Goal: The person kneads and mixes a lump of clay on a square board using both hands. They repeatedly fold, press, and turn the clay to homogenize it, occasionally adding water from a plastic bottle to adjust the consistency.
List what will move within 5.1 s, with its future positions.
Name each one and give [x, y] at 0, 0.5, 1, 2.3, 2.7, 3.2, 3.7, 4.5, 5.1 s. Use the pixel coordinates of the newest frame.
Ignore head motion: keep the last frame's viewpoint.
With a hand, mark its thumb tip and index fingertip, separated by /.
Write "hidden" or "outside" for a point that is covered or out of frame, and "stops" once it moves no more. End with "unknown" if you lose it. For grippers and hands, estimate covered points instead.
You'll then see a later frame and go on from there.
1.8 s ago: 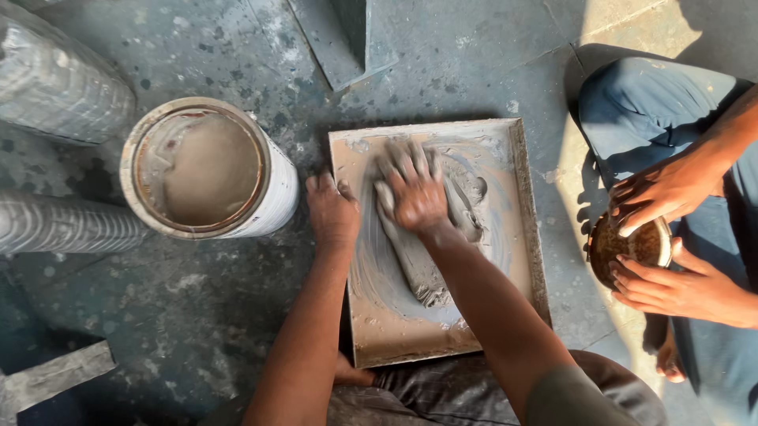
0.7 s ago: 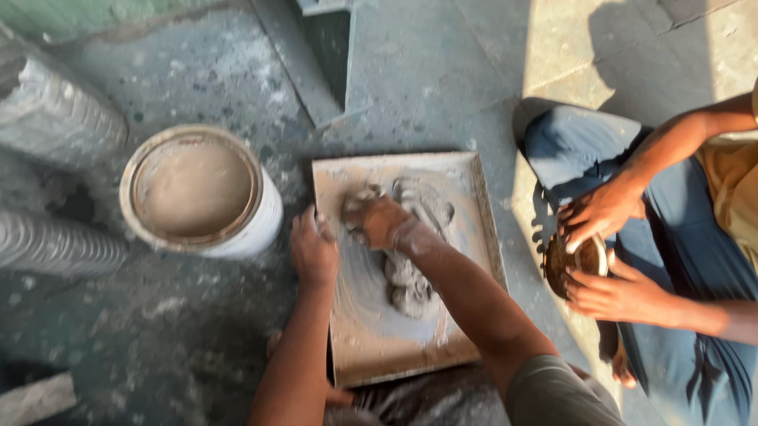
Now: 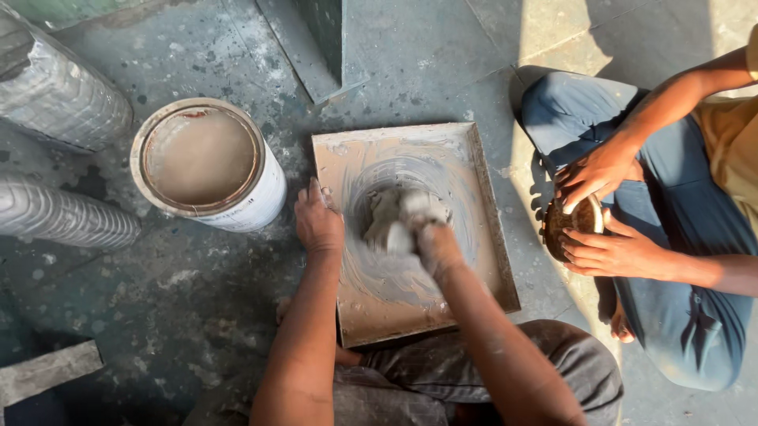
lump of wet grey clay: [403, 221] [402, 223] [407, 211] [407, 228] [418, 237] [407, 226] [416, 228] [419, 213] [426, 221]
left hand: [329, 194]/[315, 179] [328, 196]/[315, 178] [328, 193]/[316, 179] [323, 194]/[316, 185] [319, 187]/[315, 179] [317, 192]/[316, 187] [303, 178]/[312, 179] [311, 179]/[315, 187] [329, 193]/[314, 184]
right hand: [412, 216]/[407, 213] [384, 279]/[369, 249] [430, 235]/[425, 217] [364, 199]/[369, 176] [369, 297]/[351, 272] [367, 229]/[361, 199] [376, 309]/[367, 290] [346, 231]/[344, 192] [408, 252]/[386, 236]

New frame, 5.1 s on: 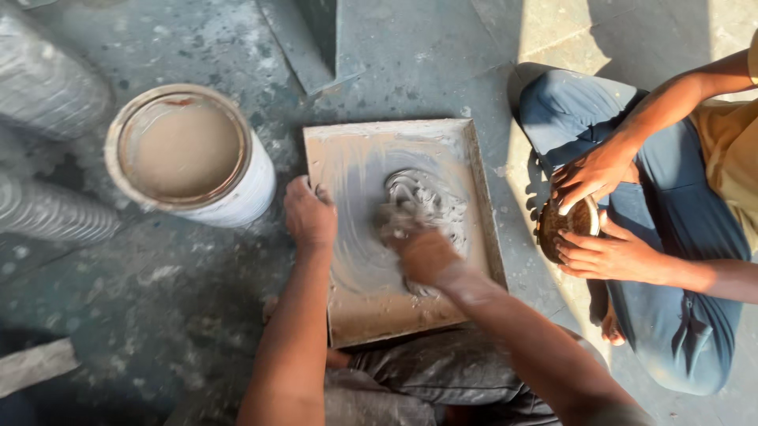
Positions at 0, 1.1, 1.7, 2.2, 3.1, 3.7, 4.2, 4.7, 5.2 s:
lump of wet grey clay: [422, 219] [393, 164] [411, 216] [394, 191] [390, 200] [414, 223] [402, 214] [393, 232] [386, 231]
left hand: [321, 186]/[306, 176] [317, 197]/[306, 183] [317, 202]/[308, 190] [312, 194]/[308, 182] [318, 188]/[306, 179] [322, 198]/[306, 188] [311, 192]/[309, 182] [315, 197]/[310, 187] [316, 196]/[306, 187]
right hand: [401, 250]/[380, 234] [348, 199]/[371, 133] [437, 254]/[456, 220] [347, 162]/[385, 142] [336, 162]/[343, 135] [422, 213]/[440, 176] [351, 249]/[346, 229] [395, 222]/[392, 219] [330, 169]/[320, 158]

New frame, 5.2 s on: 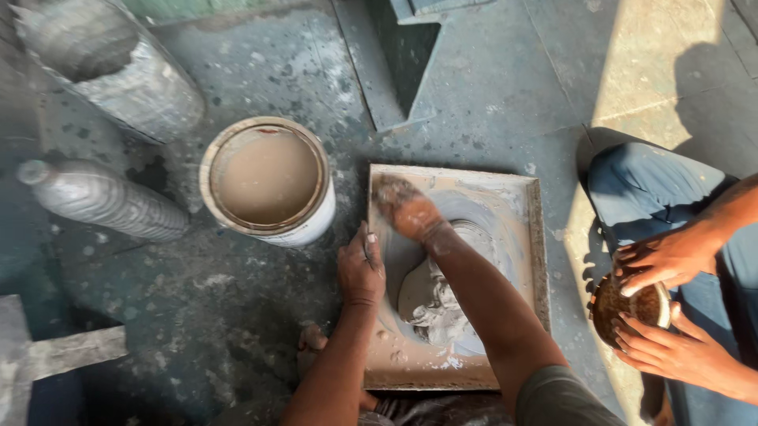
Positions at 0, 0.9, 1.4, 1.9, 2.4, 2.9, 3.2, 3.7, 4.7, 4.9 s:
lump of wet grey clay: [432, 278] [440, 289] [433, 275] [476, 294] [459, 262] [475, 269] [450, 256] [471, 277] [458, 284] [457, 280]
right hand: [387, 207]/[379, 195] [432, 326]/[440, 301] [381, 283]/[388, 237] [483, 320]/[506, 270] [394, 259]/[393, 225] [433, 300]/[445, 266] [392, 215]/[397, 185] [456, 328]/[467, 286] [485, 275]/[499, 272] [445, 332]/[450, 305]

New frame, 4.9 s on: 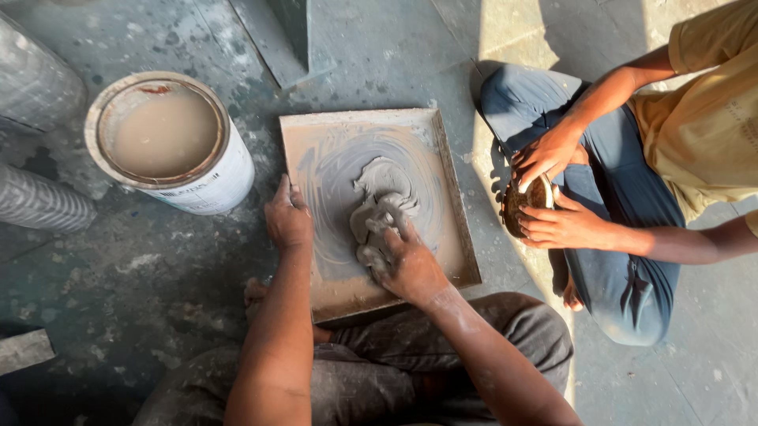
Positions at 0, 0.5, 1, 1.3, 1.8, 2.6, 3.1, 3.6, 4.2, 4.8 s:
lump of wet grey clay: [383, 213] [385, 225] [388, 227] [381, 218] [379, 197] [379, 197] [379, 197] [386, 200] [376, 196] [367, 222]
left hand: [295, 191]/[285, 179] [293, 184]/[284, 169] [294, 187]/[283, 172] [294, 189]/[283, 176] [294, 189]/[284, 175] [294, 191]/[283, 179] [293, 190]/[286, 179] [299, 191]/[285, 174] [313, 336]/[333, 294] [286, 184]/[284, 183]
right hand: [377, 257]/[378, 233] [372, 200]/[375, 185] [399, 276]/[418, 223] [371, 230]/[379, 222] [410, 288]/[392, 299] [399, 293]/[383, 306] [320, 258]/[309, 247] [386, 188]/[400, 168] [365, 221]/[381, 180] [374, 269]/[343, 248]

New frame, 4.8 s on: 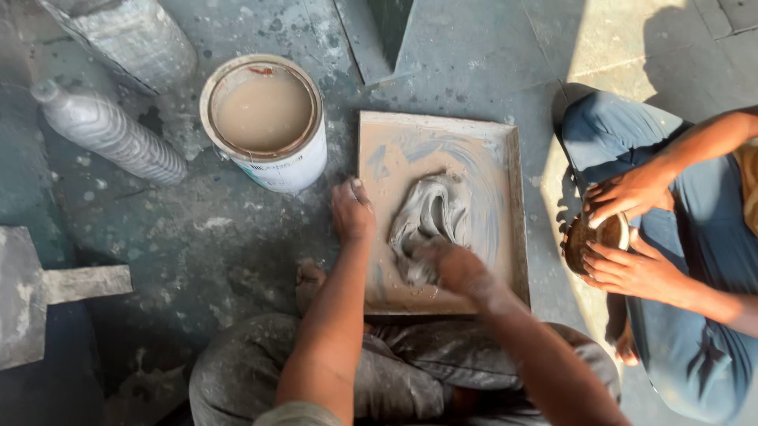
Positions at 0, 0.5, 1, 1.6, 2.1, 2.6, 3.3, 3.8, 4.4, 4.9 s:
lump of wet grey clay: [430, 225] [433, 207] [419, 177] [437, 205] [427, 172] [438, 225] [419, 197] [450, 217] [442, 213] [436, 186]
right hand: [425, 272]/[399, 246] [418, 242]/[420, 208] [367, 183]/[366, 160] [459, 260]/[450, 239] [396, 164]/[391, 136] [436, 254]/[460, 222] [366, 194]/[363, 163] [475, 224]/[482, 192] [416, 224]/[408, 191] [375, 169]/[378, 154]

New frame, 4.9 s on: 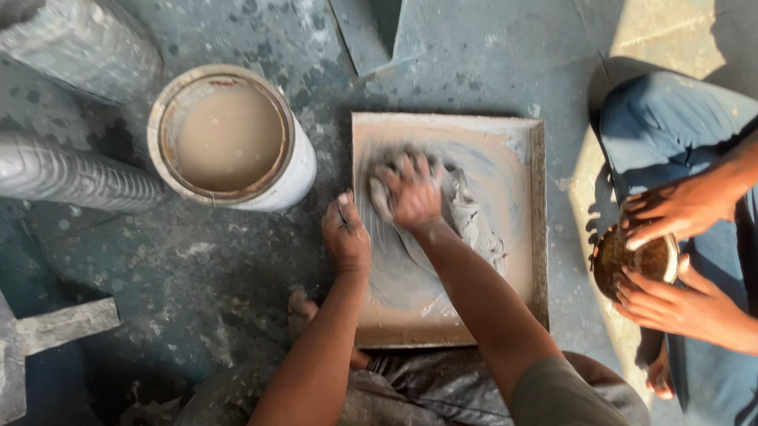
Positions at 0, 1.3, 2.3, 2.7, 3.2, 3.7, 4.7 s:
lump of wet grey clay: [444, 213] [464, 267] [460, 258] [447, 227] [464, 254] [452, 241] [459, 252]
left hand: [344, 201]/[352, 196] [357, 204]/[353, 202] [345, 193]/[351, 201] [358, 191]/[352, 201] [348, 191]/[354, 203] [334, 193]/[345, 191] [332, 193]/[345, 194]
right hand: [375, 189]/[378, 170] [464, 318]/[457, 278] [473, 304]/[465, 271] [425, 167]/[434, 139] [424, 298]/[432, 264] [379, 239]/[366, 197] [421, 302]/[424, 277]

